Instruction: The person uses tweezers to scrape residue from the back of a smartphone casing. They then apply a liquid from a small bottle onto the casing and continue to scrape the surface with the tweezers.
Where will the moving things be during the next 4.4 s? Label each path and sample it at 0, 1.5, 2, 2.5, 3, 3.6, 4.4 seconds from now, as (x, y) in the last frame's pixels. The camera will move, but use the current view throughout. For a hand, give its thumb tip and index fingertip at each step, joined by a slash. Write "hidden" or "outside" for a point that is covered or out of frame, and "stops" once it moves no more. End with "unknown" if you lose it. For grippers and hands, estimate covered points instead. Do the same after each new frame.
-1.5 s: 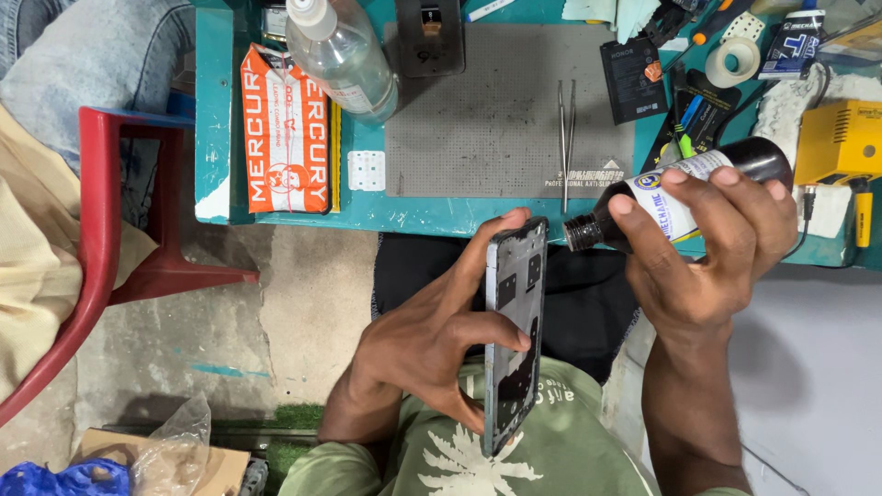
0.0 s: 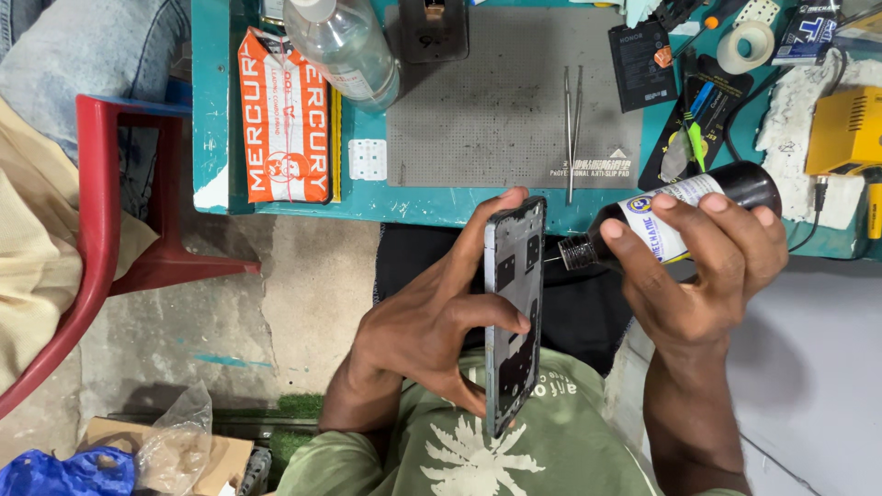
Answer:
smartphone casing: (515, 316) (516, 302) (514, 298) (513, 293) (511, 288) (506, 280) (504, 264)
small dark bottle with white label: (675, 218) (662, 239) (656, 247) (656, 255) (650, 263) (646, 271) (642, 279)
left hand: (507, 419)/(515, 325) (507, 409)/(517, 311) (515, 397)/(517, 305) (516, 400)/(520, 299) (519, 395)/(520, 292) (516, 387)/(510, 281) (524, 369)/(507, 262)
right hand: (623, 231)/(603, 235) (619, 251)/(597, 253) (607, 264)/(591, 265) (607, 272)/(592, 274) (601, 280)/(587, 279) (598, 290)/(584, 289) (596, 298)/(581, 297)

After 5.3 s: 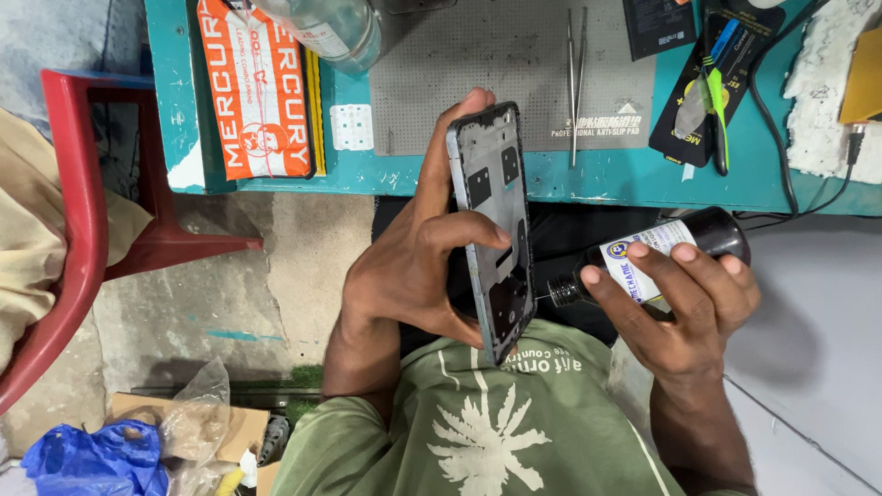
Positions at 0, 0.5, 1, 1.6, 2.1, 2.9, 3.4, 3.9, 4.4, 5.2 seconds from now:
smartphone casing: (492, 231) (493, 229) (489, 226) (471, 170) (492, 156) (496, 157) (493, 159) stops
small dark bottle with white label: (650, 259) (649, 265) (650, 264) (813, 169) (877, 101) stops
metal tweezers: (576, 87) (576, 87) (576, 87) (576, 87) (576, 87) (637, 60) (649, 91) (660, 122) (666, 136) hidden
left hand: (514, 352)/(497, 232) (520, 343)/(495, 228) (511, 335)/(493, 228) (496, 263)/(477, 141) (509, 245)/(507, 127) (513, 249)/(508, 129) (510, 249)/(504, 131) stops
right hand: (602, 277)/(585, 279) (600, 285)/(585, 287) (602, 283)/(589, 282) (744, 172)/(846, 154) (721, 160)/(780, 144) (644, 52)/(650, 47) (666, 88)/(697, 29) (691, 86)/(670, 72) (696, 99)/(677, 94) (743, 92)/(737, 72)

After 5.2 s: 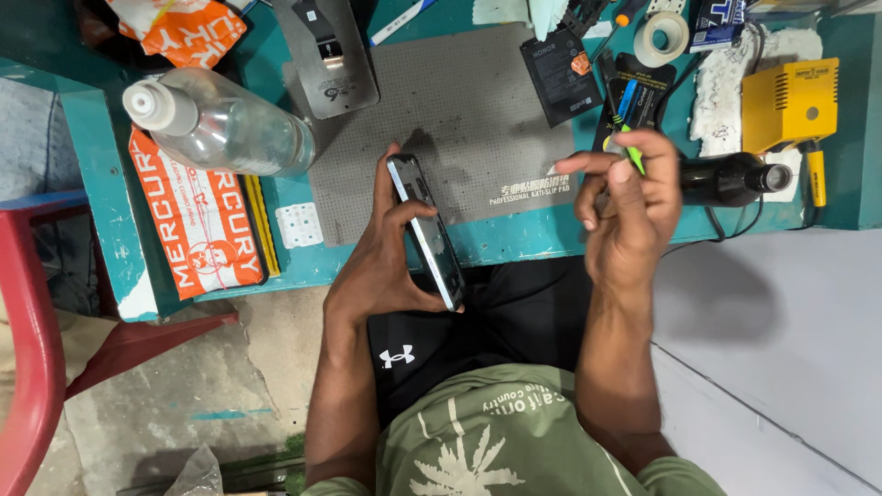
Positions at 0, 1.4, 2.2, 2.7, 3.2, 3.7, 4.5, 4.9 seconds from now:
smartphone casing: (425, 230) (424, 233) (424, 222) (426, 224) (423, 216) (417, 202) (411, 197) (410, 197)
metal tweezers: hidden hidden (566, 189) (607, 215) (549, 258) (524, 277) (498, 304) (479, 308)
left hand: (458, 312)/(430, 207) (455, 312)/(431, 209) (454, 298)/(426, 196) (458, 299)/(429, 197) (449, 293)/(431, 191) (443, 290)/(417, 179) (437, 284)/(411, 170) (439, 281)/(414, 171)
right hand: (625, 163)/(619, 143) (567, 251)/(593, 210) (533, 191)/(549, 147) (624, 214)/(595, 178) (520, 244)/(528, 219) (498, 265)/(503, 241) (479, 289)/(486, 263) (467, 282)/(469, 253)

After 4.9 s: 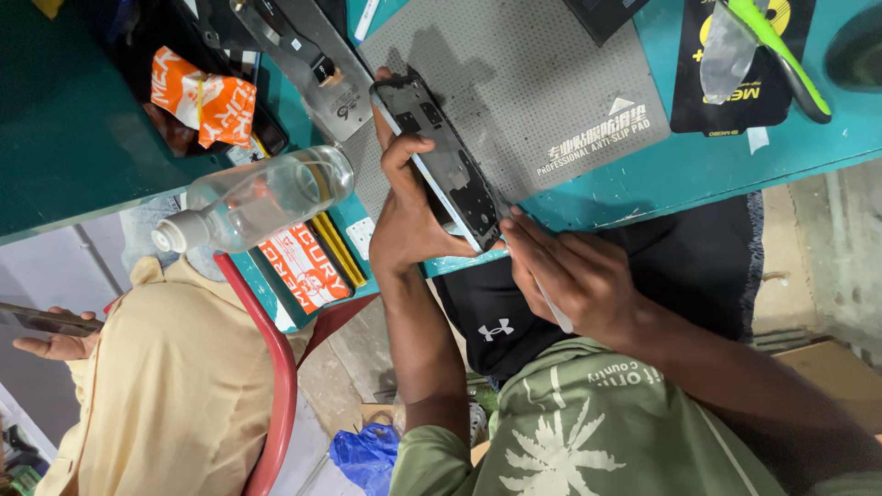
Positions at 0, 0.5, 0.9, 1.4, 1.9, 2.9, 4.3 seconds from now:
smartphone casing: (436, 163) (435, 165) (435, 163) (435, 165) (436, 169) (434, 169) (417, 150)
metal tweezers: (537, 278) (566, 277) (542, 278) (546, 246) (563, 229) (569, 233) (560, 223)
left hand: (506, 241)/(418, 140) (504, 244)/(416, 143) (504, 242)/(415, 141) (503, 240)/(416, 144) (502, 248)/(414, 149) (497, 250)/(410, 150) (485, 235)/(395, 128)
right hand: (526, 246)/(511, 217) (543, 258)/(543, 227) (528, 256)/(519, 227) (516, 217)/(506, 194) (528, 221)/(518, 199) (536, 237)/(527, 209) (531, 230)/(528, 194)

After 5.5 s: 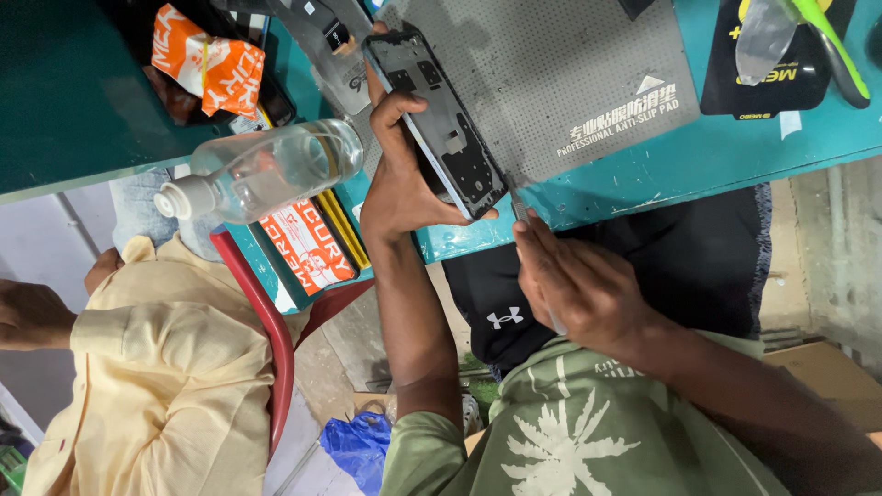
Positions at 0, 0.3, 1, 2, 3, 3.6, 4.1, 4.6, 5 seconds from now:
metal tweezers: (536, 262) (558, 249) (550, 248) (543, 250) (478, 135) (480, 135) (489, 124) (542, 190) (554, 196)
left hand: (501, 213)/(412, 98) (499, 213)/(409, 99) (502, 211)/(410, 95) (503, 211)/(414, 96) (496, 216)/(401, 72) (502, 218)/(406, 78) (499, 218)/(400, 80) stops
right hand: (534, 252)/(527, 219) (554, 241)/(548, 214) (547, 240)/(539, 215) (531, 238)/(526, 211) (461, 128)/(445, 76) (463, 131)/(443, 80) (453, 111)/(442, 68) (515, 175)/(504, 145) (530, 186)/(515, 162)

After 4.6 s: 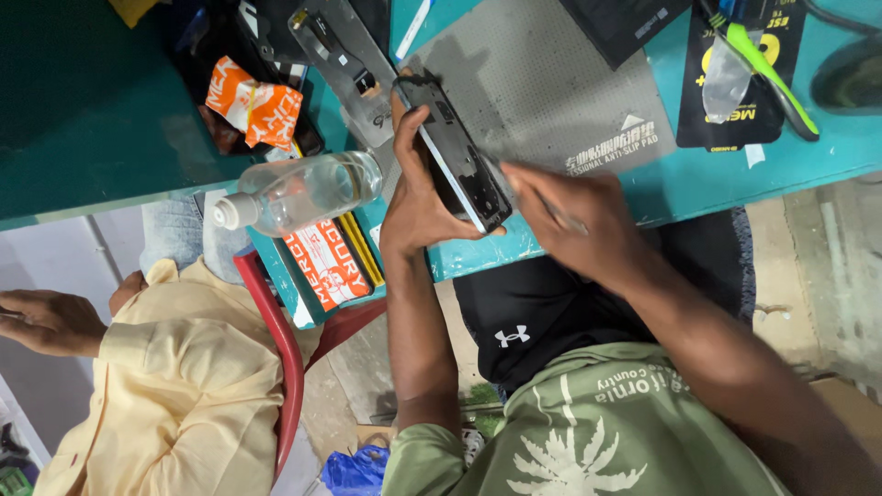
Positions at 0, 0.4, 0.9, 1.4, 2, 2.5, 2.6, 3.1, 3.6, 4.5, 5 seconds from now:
metal tweezers: (540, 201) (551, 208) (556, 221) (552, 197) (559, 237) (561, 250) (555, 236) (556, 233) (540, 233) (527, 213) (523, 207)
right hand: (516, 188)/(507, 161) (530, 199)/(516, 178) (537, 214)/(520, 190) (529, 195)/(519, 172) (544, 228)/(528, 203) (549, 239)/(531, 215) (542, 229)/(526, 201) (537, 226)/(522, 195) (521, 212)/(505, 183) (504, 191)/(490, 159) (502, 193)/(491, 157)

